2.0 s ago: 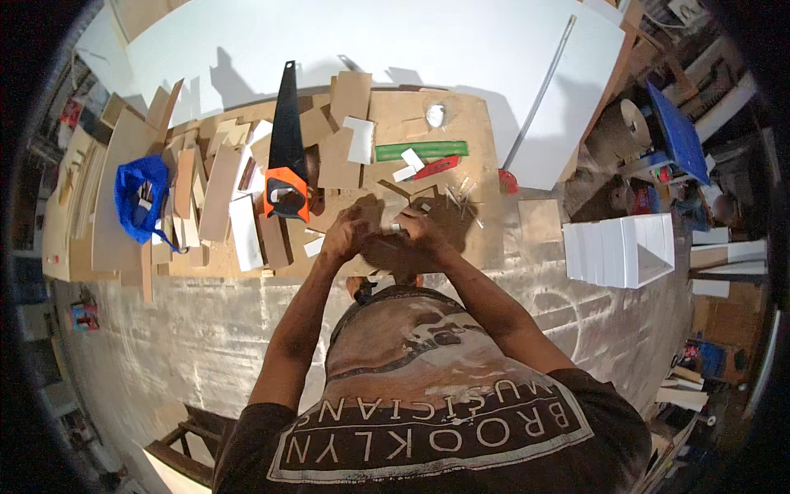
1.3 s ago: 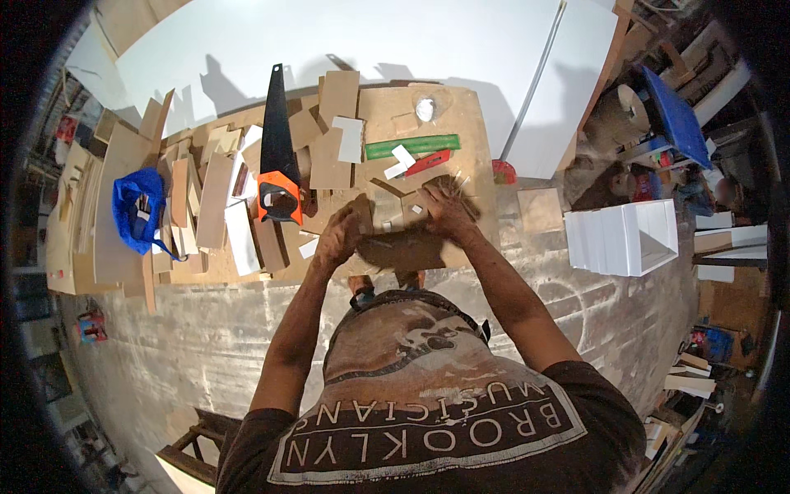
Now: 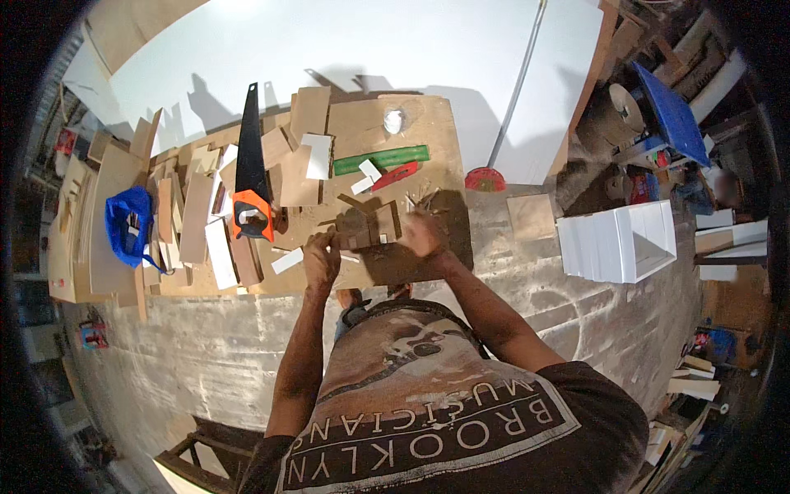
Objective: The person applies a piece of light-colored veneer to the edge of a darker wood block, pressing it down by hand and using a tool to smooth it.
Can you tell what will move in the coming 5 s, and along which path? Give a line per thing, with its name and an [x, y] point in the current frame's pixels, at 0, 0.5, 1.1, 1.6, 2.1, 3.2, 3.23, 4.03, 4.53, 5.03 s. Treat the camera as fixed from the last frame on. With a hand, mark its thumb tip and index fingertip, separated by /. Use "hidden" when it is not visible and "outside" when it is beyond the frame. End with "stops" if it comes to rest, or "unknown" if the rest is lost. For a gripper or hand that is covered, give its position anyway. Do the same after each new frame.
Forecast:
white sanding block with reddish sandpaper: [221, 254] [221, 254] [221, 254] [221, 254] [221, 254] [221, 254] [221, 254] [221, 236] [306, 177] [330, 169]
white-faced rectangular wood strip: [288, 261] [288, 261] [288, 261] [288, 261] [291, 255] [233, 268] [230, 275] [197, 249] [289, 175] hidden
small white wood tile: [363, 185] [363, 185] [363, 185] [372, 171] [373, 175] [373, 185] [373, 185] [373, 185] hidden hidden
left hand: [338, 238]/[334, 234] [295, 268]/[293, 265] [310, 272]/[308, 270] [283, 322]/[281, 321] [290, 270]/[283, 249] [241, 280]/[240, 278] [236, 285]/[235, 282] [195, 249]/[201, 251] [288, 161]/[299, 168] [321, 156]/[332, 161]
right hand: [400, 232]/[400, 221] [414, 201]/[414, 196] [386, 180]/[383, 170] [373, 169]/[377, 167] [373, 173]/[377, 165] [269, 261]/[270, 256] [262, 263]/[262, 256] [214, 229]/[212, 212] [303, 164]/[321, 132] [333, 152]/[355, 117]

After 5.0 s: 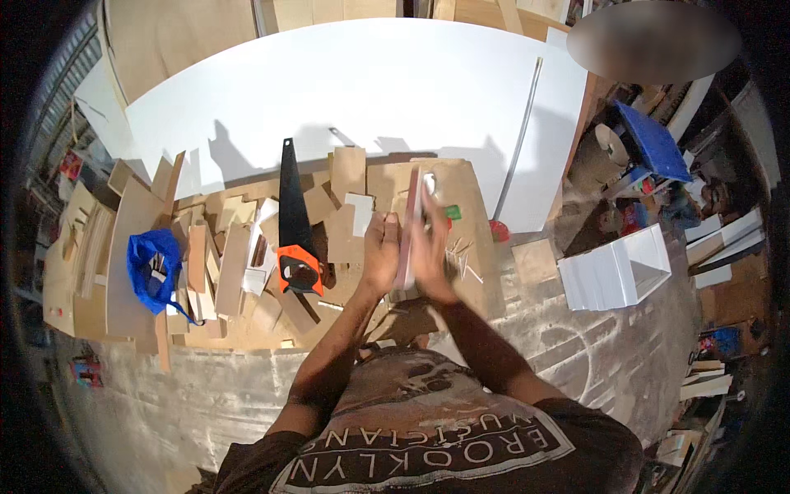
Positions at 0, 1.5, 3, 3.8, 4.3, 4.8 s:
white sanding block with reddish sandpaper: [409, 228] [476, 229] [469, 240] [479, 227] [475, 254] [482, 232]
white-faced rectangular wood strip: hidden [438, 231] [450, 209] [447, 217] [450, 223] [462, 229]
left hand: [392, 216]/[399, 221] [436, 214]/[444, 222] [451, 212]/[453, 214] [441, 212]/[454, 208] [451, 225]/[452, 244] [456, 221]/[460, 240]
right hand: [410, 214]/[425, 183] [479, 259]/[469, 222] [471, 226]/[476, 198] [483, 217]/[486, 187] [479, 246]/[473, 214] [479, 228]/[483, 199]

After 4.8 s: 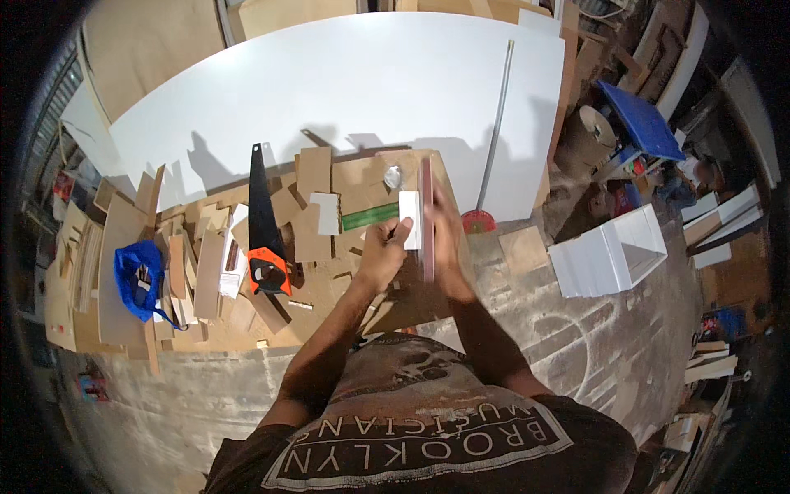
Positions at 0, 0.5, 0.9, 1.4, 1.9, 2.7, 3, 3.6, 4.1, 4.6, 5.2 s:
white sanding block with reddish sandpaper: [427, 221] [431, 186] [428, 192] [412, 241] [413, 193] [422, 191] [406, 234] [342, 230] [327, 243] [330, 260] [315, 221]
white-faced rectangular wood strip: [409, 220] [400, 229] [389, 238] [401, 262] [397, 252] [374, 221] [377, 241] [320, 270] [285, 255] [289, 251] [249, 300]
left hand: [400, 212]/[408, 231] [403, 227]/[407, 248] [394, 235]/[397, 239] [405, 253]/[405, 255] [398, 247]/[403, 245] [376, 217]/[367, 217] [383, 238]/[376, 236] [330, 256]/[339, 255] [299, 251]/[313, 250] [297, 242]/[307, 239] [267, 300]/[272, 298]
right hand: [423, 217]/[429, 187] [425, 181]/[439, 153] [425, 182]/[424, 156] [404, 236]/[393, 205] [402, 186]/[400, 158] [427, 189]/[431, 169] [410, 223]/[412, 201] [342, 224]/[344, 198] [339, 265]/[321, 230] [341, 279]/[323, 249] [305, 223]/[315, 197]

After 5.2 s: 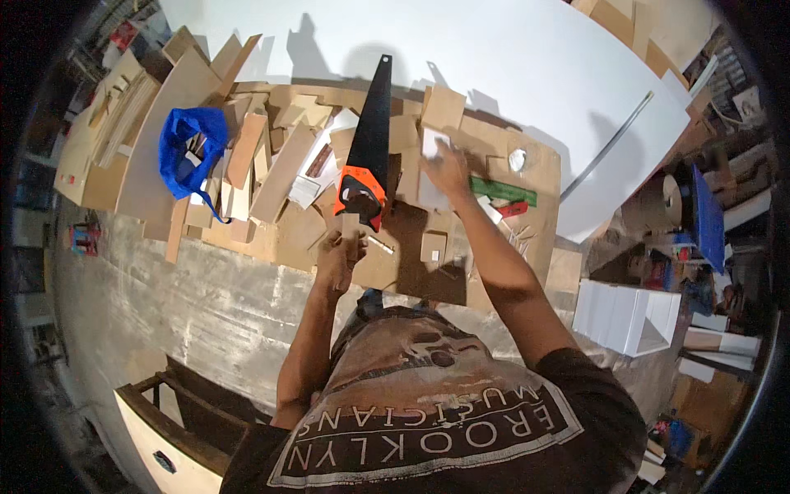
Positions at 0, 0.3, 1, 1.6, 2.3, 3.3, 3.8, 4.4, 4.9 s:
white sanding block with reddish sandpaper: [434, 167] [419, 158] [419, 158] [419, 158] [419, 158] [419, 158] [436, 161] [413, 206] [388, 218]
white-faced rectangular wood strip: [351, 231] [385, 248] [459, 217] [446, 214] [461, 198] [461, 198] [461, 198] hidden hidden
thin light wooden stick: hidden hidden hidden hidden hidden [424, 244] [364, 201] [401, 192] [408, 205]
left hand: [354, 230]/[359, 229] [385, 251]/[388, 245] [432, 209]/[435, 185] [346, 303]/[340, 296] [362, 271]/[356, 262] [417, 240]/[421, 240] [361, 204]/[363, 196] [400, 198]/[403, 188] [393, 236]/[384, 213]
right hand: [421, 163]/[439, 141] [452, 193]/[465, 176] [515, 291]/[521, 283] [448, 212]/[448, 202] [529, 254]/[530, 252] [433, 240]/[432, 241] [424, 150]/[430, 150] [410, 209]/[411, 175] [389, 225]/[377, 193]

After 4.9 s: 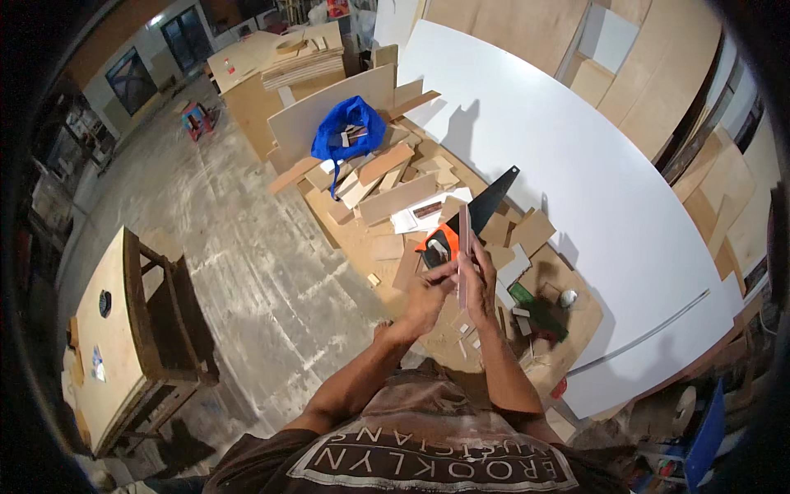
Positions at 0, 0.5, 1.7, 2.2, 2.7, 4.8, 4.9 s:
white sanding block with reddish sandpaper: [464, 254] [513, 244] [517, 309] [530, 318] [538, 314] [546, 312] [546, 312]
thin light wooden stick: [478, 262] [478, 271] hidden [511, 282] [526, 306] [536, 307] [536, 307]
left hand: [455, 276]/[459, 258] [479, 270]/[483, 253] [521, 293]/[530, 283] [514, 288]/[517, 277] [518, 310]/[517, 310] [534, 311]/[538, 307] [533, 310]/[537, 306]
right hand: [461, 260]/[465, 240] [514, 240]/[515, 222] [523, 302]/[541, 284] [548, 316]/[544, 299] [550, 315]/[552, 296] [551, 311]/[561, 290] [551, 311]/[562, 290]

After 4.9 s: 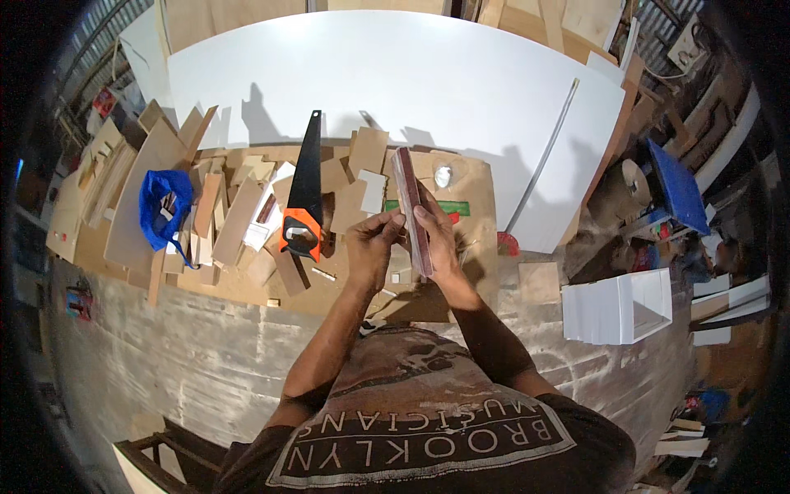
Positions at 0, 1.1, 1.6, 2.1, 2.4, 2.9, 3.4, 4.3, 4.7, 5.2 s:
white sanding block with reddish sandpaper: [412, 212] [421, 201] [417, 235] [432, 203] [432, 217] [459, 211] [440, 243] [436, 232] [464, 219] [447, 233]
thin light wooden stick: [402, 215] [415, 209] [401, 215] [408, 223] [403, 224] [414, 212] [392, 216] [404, 222] [411, 217] [423, 210]
left hand: [401, 220]/[404, 213] [412, 221]/[413, 206] [405, 216]/[406, 201] [403, 227]/[409, 223] [404, 231]/[408, 229] [408, 223]/[410, 219] [393, 215]/[393, 207] [396, 221]/[400, 220] [395, 217]/[402, 216] [403, 214]/[409, 215]
right hand: [415, 208]/[413, 182] [421, 199]/[423, 179] [417, 216]/[420, 191] [442, 233]/[430, 197] [444, 248]/[426, 215] [461, 233]/[452, 197] [439, 266]/[443, 227] [429, 256]/[435, 215] [455, 235]/[468, 197] [450, 230]/[453, 202]

